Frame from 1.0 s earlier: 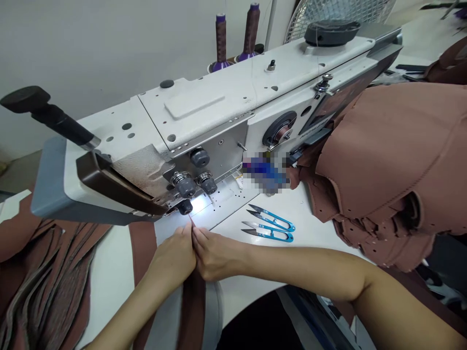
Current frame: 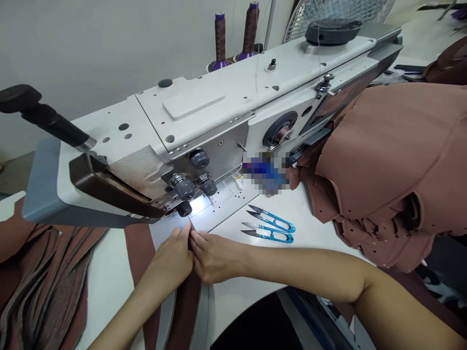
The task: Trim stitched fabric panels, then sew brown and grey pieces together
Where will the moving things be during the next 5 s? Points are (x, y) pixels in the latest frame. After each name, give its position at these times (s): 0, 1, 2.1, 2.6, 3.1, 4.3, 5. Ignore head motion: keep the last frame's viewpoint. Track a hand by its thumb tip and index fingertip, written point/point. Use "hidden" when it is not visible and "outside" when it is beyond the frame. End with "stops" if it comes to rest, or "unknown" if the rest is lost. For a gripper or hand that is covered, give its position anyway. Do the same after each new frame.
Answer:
brown and grey fabric pieces: (174, 297) (166, 283) (165, 280) (157, 271) (153, 261) (154, 247) (145, 242)
left hand: (181, 246)/(188, 224) (182, 235)/(187, 221) (170, 243)/(182, 229) (176, 240)/(186, 232) (181, 237)/(189, 232) (176, 230)/(184, 230) (178, 229)/(182, 220)
right hand: (195, 259)/(195, 252) (195, 259)/(194, 252) (196, 259)/(191, 249) (194, 257)/(189, 246) (192, 251)/(187, 240) (194, 253)/(191, 247) (189, 246)/(181, 235)

